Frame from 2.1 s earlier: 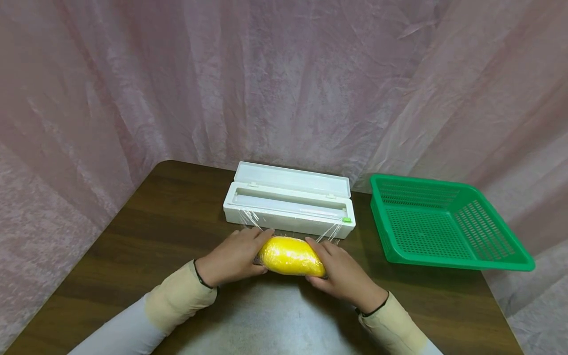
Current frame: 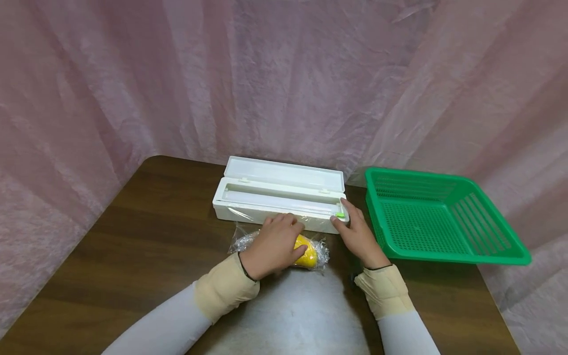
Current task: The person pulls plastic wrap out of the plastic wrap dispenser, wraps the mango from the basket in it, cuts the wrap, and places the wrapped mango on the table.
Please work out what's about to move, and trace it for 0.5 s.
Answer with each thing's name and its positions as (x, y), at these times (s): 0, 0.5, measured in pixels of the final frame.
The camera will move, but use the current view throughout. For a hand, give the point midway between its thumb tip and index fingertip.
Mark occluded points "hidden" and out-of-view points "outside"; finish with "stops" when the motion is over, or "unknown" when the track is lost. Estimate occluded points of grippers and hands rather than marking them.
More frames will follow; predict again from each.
left hand: (301, 238) (333, 210)

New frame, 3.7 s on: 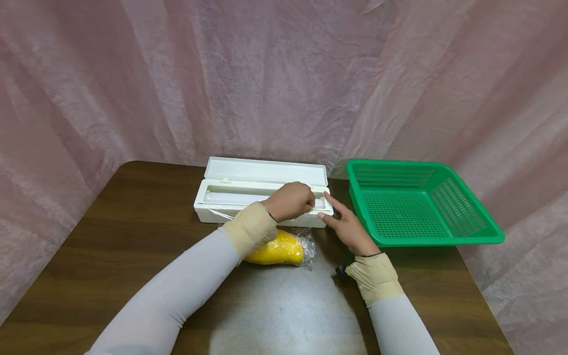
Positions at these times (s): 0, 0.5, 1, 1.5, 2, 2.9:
left hand: (308, 208) (304, 208) (297, 208) (289, 207) (283, 206) (271, 205)

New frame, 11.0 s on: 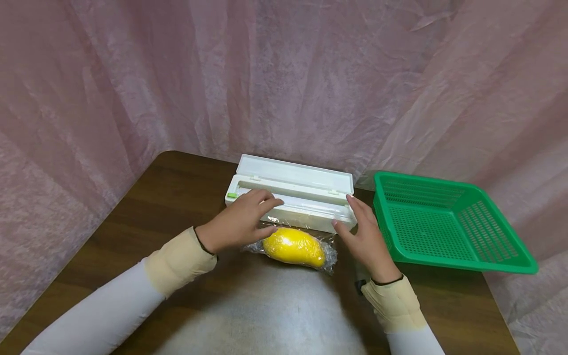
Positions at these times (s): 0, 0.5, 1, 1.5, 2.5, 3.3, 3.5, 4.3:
left hand: (277, 215) (283, 240) (280, 244) (279, 238) (287, 241) stops
right hand: (338, 209) (307, 242) (302, 247) (301, 243) (303, 243) (302, 238) (299, 241) (301, 244)

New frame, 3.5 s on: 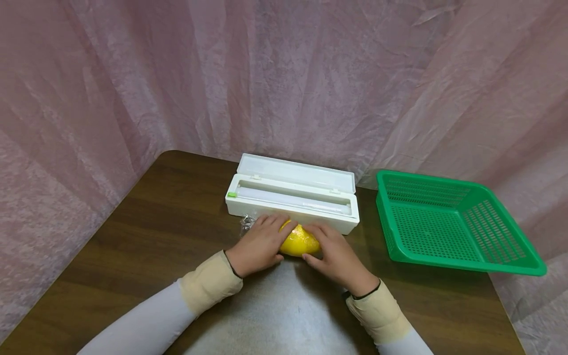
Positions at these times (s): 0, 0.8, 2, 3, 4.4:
yellow mango: (298, 240) (297, 243) (298, 234) (308, 234) (308, 235)
left hand: (287, 240) (289, 241) (297, 235) (303, 235) (302, 234)
right hand: (300, 241) (302, 244) (296, 227) (322, 214) (321, 213)

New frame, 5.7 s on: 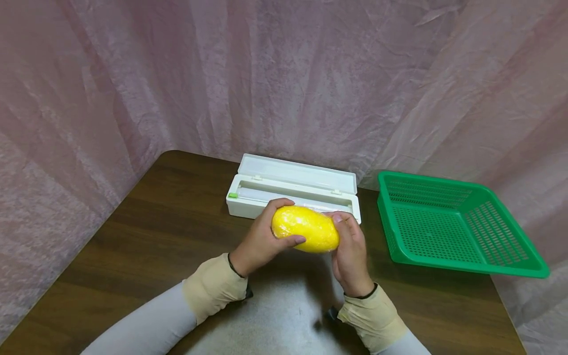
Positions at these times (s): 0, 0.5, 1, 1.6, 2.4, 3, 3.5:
yellow mango: (305, 229) (301, 229) (302, 224) (297, 241) (292, 253) stops
clear plastic wrap sheet: (304, 227) (301, 227) (302, 223) (297, 240) (292, 252) stops
left hand: (297, 220) (293, 216) (288, 208) (284, 229) (281, 244) (283, 242) (282, 238)
right hand: (329, 215) (327, 218) (320, 214) (312, 231) (300, 244) stops

